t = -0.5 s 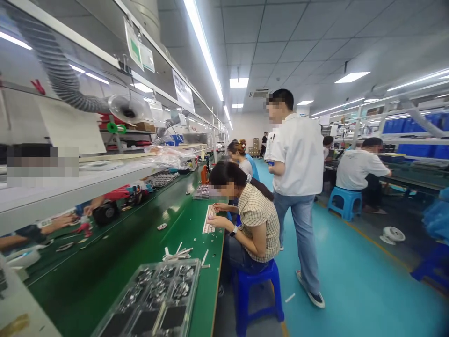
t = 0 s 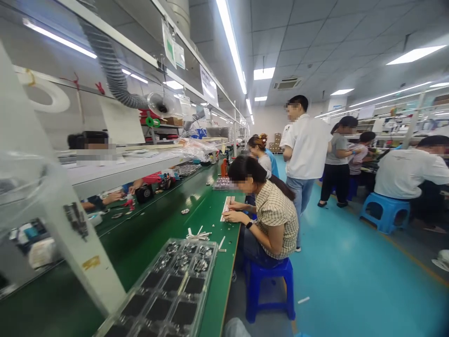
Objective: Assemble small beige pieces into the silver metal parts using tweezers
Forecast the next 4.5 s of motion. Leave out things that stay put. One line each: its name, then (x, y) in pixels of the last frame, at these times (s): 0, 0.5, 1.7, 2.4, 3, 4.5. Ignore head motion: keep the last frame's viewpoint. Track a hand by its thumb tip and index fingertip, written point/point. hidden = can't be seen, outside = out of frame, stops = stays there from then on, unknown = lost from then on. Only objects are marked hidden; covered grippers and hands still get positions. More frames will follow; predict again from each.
black tweezers: hidden outside outside outside outside (163, 261)

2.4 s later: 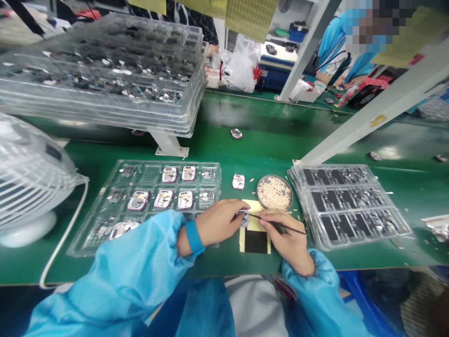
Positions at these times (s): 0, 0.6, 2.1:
black tweezers: (276, 223) (278, 225) (363, 170)
silver metal casing: (243, 218) (243, 217) (253, 218)
left hand: (243, 214)/(252, 209) (240, 216)/(253, 209) (266, 216)/(258, 213)
right hand: (263, 221)/(261, 219) (263, 226)/(262, 221) (355, 174)/(357, 166)

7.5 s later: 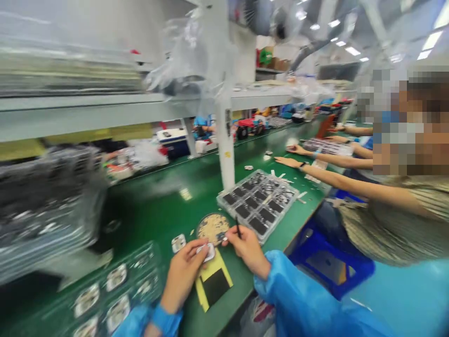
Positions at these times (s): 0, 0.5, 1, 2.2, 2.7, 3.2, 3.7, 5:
black tweezers: (238, 228) (225, 236) (231, 235) (228, 237) (225, 239) (226, 236) (221, 244) (226, 233)
silver metal casing: (206, 252) (190, 249) (193, 242) (200, 245) (210, 241) (215, 240) (197, 248) (169, 275)
small circuit board with screen: (221, 238) (208, 248) (214, 248) (210, 248) hidden hidden hidden hidden
left hand: (212, 246)/(209, 243) (196, 240)/(204, 239) (205, 248)/(205, 237) (213, 253)/(211, 238) (217, 251)/(217, 241) (216, 252)/(216, 245) (209, 253)/(214, 244) (194, 255)/(194, 241)
right hand: (226, 233)/(226, 237) (213, 247)/(218, 253) (220, 242)/(224, 249) (215, 245)/(219, 244) (213, 251)/(215, 245) (213, 247)/(217, 245) (214, 248)/(212, 248) (220, 245)/(224, 238)

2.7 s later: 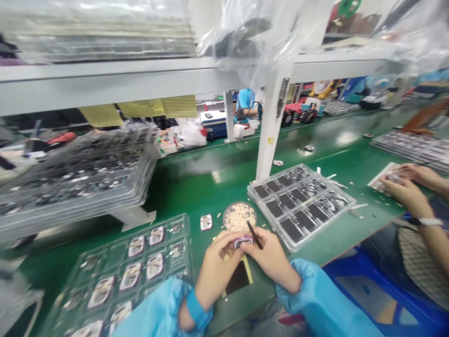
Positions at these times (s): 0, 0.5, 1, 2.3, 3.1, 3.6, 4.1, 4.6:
black tweezers: (254, 235) (256, 232) (249, 241) (254, 227) (261, 234) (236, 242) (240, 242) (239, 245)
silver metal casing: (243, 242) (246, 242) (230, 245) (206, 250) (165, 196) stops
silver metal casing: (206, 222) (206, 222) (206, 222) (206, 222) (206, 222) (213, 238) (218, 252) (220, 252)
left hand: (244, 246)/(245, 235) (243, 246)/(242, 237) (235, 245)/(241, 237) (219, 241)/(221, 226) (205, 243)/(203, 217) (215, 255)/(213, 231) (213, 251)/(220, 244) (212, 250)/(221, 242)
right hand: (240, 244)/(241, 238) (240, 241)/(244, 239) (242, 242)/(239, 241) (247, 238)/(251, 232) (248, 246)/(250, 243) (226, 252)/(229, 248) (232, 247)/(234, 246) (228, 250)/(227, 248)

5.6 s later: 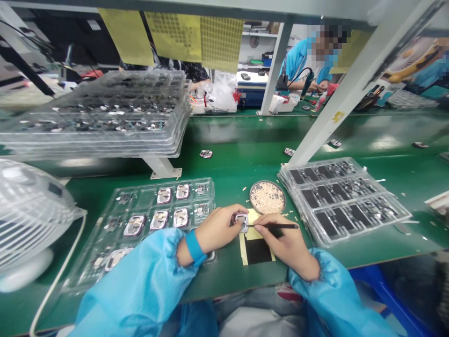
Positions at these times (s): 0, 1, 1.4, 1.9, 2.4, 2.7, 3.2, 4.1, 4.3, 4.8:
black tweezers: (275, 226) (372, 179) (382, 177) (292, 225) (275, 217) (274, 217) (275, 214) (279, 210) (275, 211) (274, 213)
silver metal casing: (241, 222) (247, 223) (247, 227) (252, 218) (253, 216) (253, 215) (251, 215) (252, 213) (253, 214) (255, 217)
small circuit board with screen: hidden hidden (371, 178) (274, 225) (261, 217) (259, 215) (256, 215) (256, 215) (257, 216) hidden
left hand: (241, 221)/(249, 214) (268, 222)/(258, 221) (269, 227)/(260, 226) (256, 209)/(257, 209) (261, 228)/(263, 208) (261, 226)/(261, 206) (256, 224)/(257, 205) (261, 224)/(259, 205) (265, 225)/(262, 207) (261, 225)/(265, 215)
right hand: (258, 228)/(258, 226) (357, 182)/(356, 181) (361, 178)/(365, 181) (277, 229)/(274, 233) (263, 220)/(266, 233) (263, 220)/(263, 228) (262, 217)/(266, 230) (261, 216)/(268, 215) (258, 217)/(262, 210) (257, 219)/(262, 220)

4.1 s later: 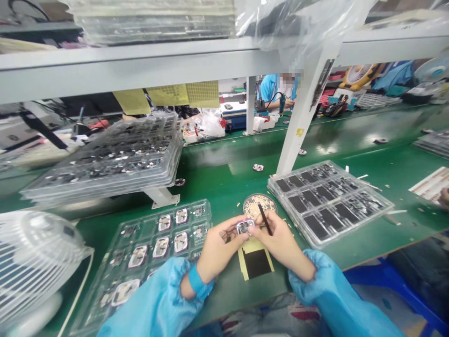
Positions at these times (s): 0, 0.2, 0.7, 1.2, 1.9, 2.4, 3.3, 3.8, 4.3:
black tweezers: (265, 219) (261, 220) (261, 222) (265, 219) (257, 234) (268, 218) (273, 222) (273, 225) (281, 221)
left hand: (249, 234)/(247, 218) (251, 234)/(250, 219) (250, 235)/(253, 226) (249, 235)/(252, 227) (241, 235)/(249, 226) (243, 233)/(248, 223) (254, 240)/(250, 220) (250, 240)/(251, 219) unknown
right hand: (249, 227)/(257, 226) (246, 228)/(251, 222) (246, 231)/(252, 232) (249, 230)/(252, 218) (251, 234)/(246, 233) (257, 219)/(259, 221) (260, 225)/(258, 220) (263, 226)/(261, 222) (278, 229)/(278, 240)

